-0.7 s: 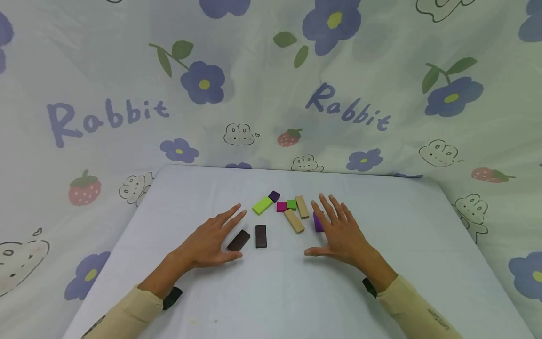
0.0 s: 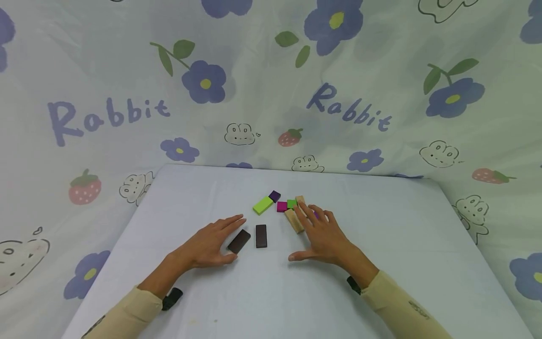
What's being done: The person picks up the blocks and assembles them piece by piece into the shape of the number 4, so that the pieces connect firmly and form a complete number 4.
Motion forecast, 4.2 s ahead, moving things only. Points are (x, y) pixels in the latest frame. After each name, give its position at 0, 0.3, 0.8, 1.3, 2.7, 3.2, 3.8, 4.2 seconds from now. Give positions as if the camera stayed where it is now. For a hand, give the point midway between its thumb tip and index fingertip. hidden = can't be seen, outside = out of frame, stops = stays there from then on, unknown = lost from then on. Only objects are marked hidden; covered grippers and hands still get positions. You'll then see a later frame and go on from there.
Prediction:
right hand: (283, 234) (276, 235) (267, 236) (262, 237) (255, 239) (252, 239) (254, 241) (260, 243)

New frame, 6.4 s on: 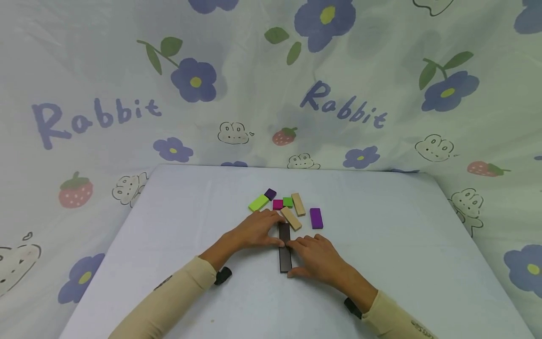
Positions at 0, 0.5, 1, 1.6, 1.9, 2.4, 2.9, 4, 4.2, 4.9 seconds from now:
natural wood rectangular block: (291, 218) (291, 218) (291, 218) (291, 218) (291, 218) (291, 218) (289, 217) (299, 214) (302, 220) (302, 220)
left hand: (276, 235) (275, 236) (275, 236) (275, 234) (275, 239) (276, 247) (276, 247) unknown
right hand: (278, 261) (278, 260) (278, 260) (280, 259) (288, 247) (286, 227) (285, 228) (289, 220) (287, 215) (282, 204)

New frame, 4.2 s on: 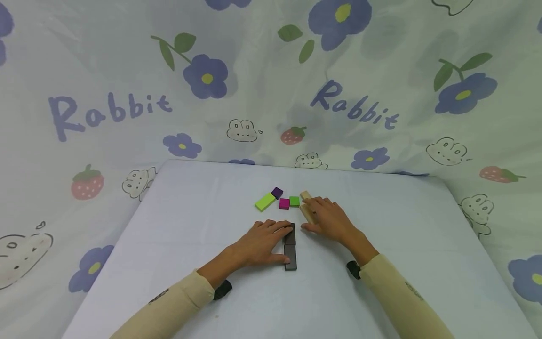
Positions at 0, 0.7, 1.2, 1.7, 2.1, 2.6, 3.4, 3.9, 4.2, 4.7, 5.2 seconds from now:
green square block: (295, 202) (295, 202) (295, 201) (294, 202) (292, 210) (289, 217) stops
right hand: (294, 214) (288, 203) (286, 203) (286, 204) (285, 211) (282, 219) (282, 220) (282, 221) (282, 220) (304, 201) (316, 213)

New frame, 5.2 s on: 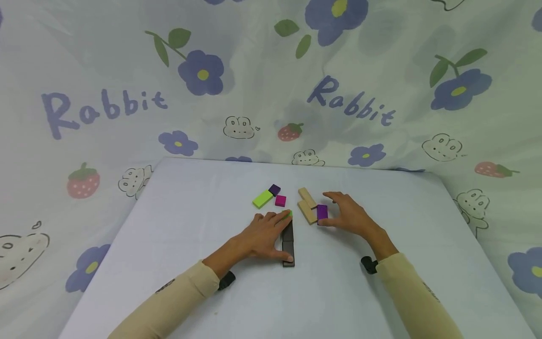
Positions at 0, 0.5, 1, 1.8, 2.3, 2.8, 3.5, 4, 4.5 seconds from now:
purple rectangular block: (323, 215) (323, 215) (325, 217) (321, 226) (311, 224) (306, 216) stops
natural wood rectangular block: (307, 212) (307, 212) (307, 212) (307, 212) (303, 206) (299, 199) stops
right hand: (313, 210) (317, 218) (314, 220) (314, 229) (304, 227) (298, 220) stops

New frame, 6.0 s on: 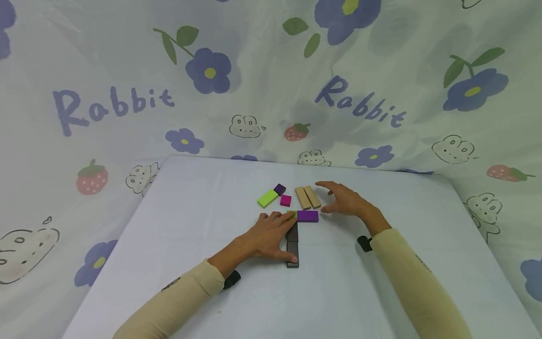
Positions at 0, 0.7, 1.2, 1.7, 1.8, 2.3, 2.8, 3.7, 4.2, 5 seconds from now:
natural wood rectangular block: (303, 198) (303, 198) (303, 198) (302, 198) (302, 198) (291, 199) (289, 199) (284, 200) stops
natural wood rectangular block: (313, 197) (313, 197) (312, 197) (311, 196) (310, 196) (299, 197) (296, 198) (292, 200) stops
magenta square block: (285, 201) (285, 201) (285, 201) (285, 201) (285, 201) (282, 201) (279, 201) (274, 203) stops
right hand: (310, 198) (305, 197) (304, 197) (303, 196) (301, 196) (291, 197) unknown

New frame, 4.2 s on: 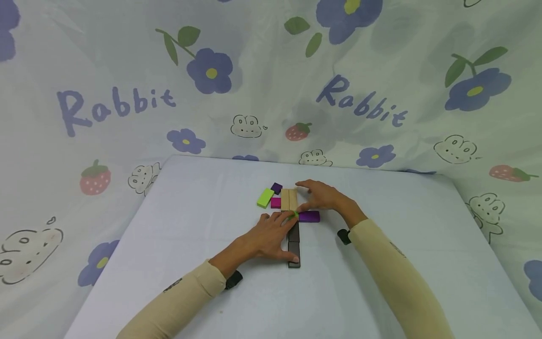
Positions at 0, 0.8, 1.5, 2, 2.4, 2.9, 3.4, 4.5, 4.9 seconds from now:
lime green rectangular block: (265, 198) (265, 198) (265, 198) (265, 198) (266, 197) (264, 196) (257, 198) (276, 217) (278, 216)
left hand: (290, 239) (281, 237) (267, 215) (256, 201) (258, 199) (251, 196) (245, 198) (265, 219) (267, 217)

